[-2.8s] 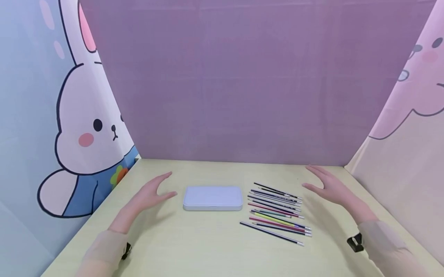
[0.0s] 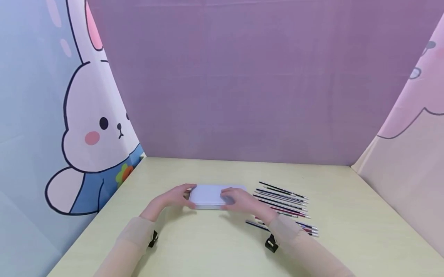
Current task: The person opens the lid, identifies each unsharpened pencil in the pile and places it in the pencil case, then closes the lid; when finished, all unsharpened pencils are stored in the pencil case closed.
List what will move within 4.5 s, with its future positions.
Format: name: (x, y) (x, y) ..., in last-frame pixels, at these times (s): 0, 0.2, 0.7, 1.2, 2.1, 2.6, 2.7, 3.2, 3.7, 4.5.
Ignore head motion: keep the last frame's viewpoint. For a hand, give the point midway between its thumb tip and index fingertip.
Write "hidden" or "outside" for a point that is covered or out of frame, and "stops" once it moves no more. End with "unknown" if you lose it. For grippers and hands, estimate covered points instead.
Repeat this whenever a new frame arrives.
right hand: (219, 202) (220, 202) (218, 199) (218, 196) (217, 192) (218, 191) (218, 191) (219, 191) (219, 187) (229, 172)

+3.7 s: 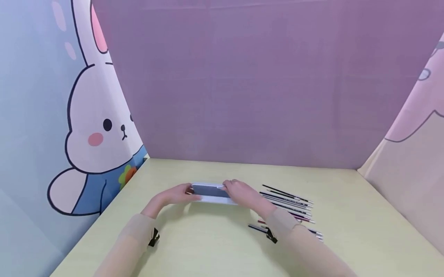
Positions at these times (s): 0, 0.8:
right hand: (222, 190) (232, 175)

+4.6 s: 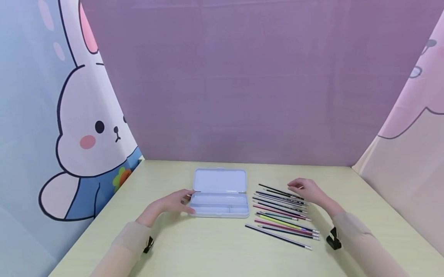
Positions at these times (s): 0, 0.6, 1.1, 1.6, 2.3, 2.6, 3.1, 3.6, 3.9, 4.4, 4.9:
black unsharpened pencil: (282, 192) (282, 192) (282, 192) (281, 192) (282, 192) (285, 189) (284, 190) (277, 189) (269, 189) (254, 191) (238, 191)
right hand: (287, 187) (296, 193) (296, 197) (298, 199) (299, 199) (300, 197) (301, 195) (295, 190) (287, 188) (272, 190) (255, 191)

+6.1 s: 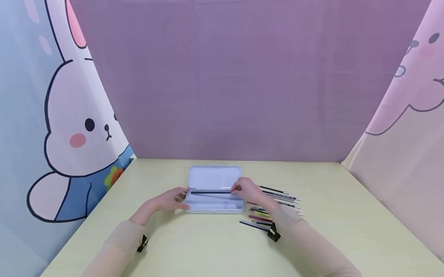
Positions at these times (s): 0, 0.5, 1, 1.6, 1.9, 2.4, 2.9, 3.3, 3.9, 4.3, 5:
right hand: (230, 193) (227, 194) (229, 192) (236, 187) (245, 184) (259, 181) (271, 184) (278, 189) (284, 195) (285, 196) (288, 198)

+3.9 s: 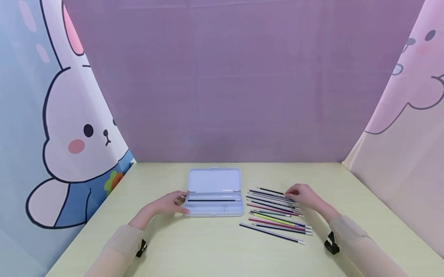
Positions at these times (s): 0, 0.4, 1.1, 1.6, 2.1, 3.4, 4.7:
dark unsharpened pencil with white lettering: (275, 195) (275, 195) (275, 195) (274, 195) (274, 191) (253, 186) (219, 193)
right hand: (284, 196) (285, 198) (288, 199) (289, 199) (289, 195) (269, 189) (235, 193)

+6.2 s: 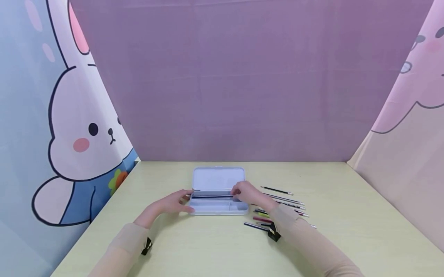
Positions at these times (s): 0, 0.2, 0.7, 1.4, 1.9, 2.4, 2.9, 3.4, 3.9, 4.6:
right hand: (231, 198) (231, 197) (234, 194) (249, 190) (258, 190) (269, 193) (280, 197) (288, 203) (287, 205) (288, 207)

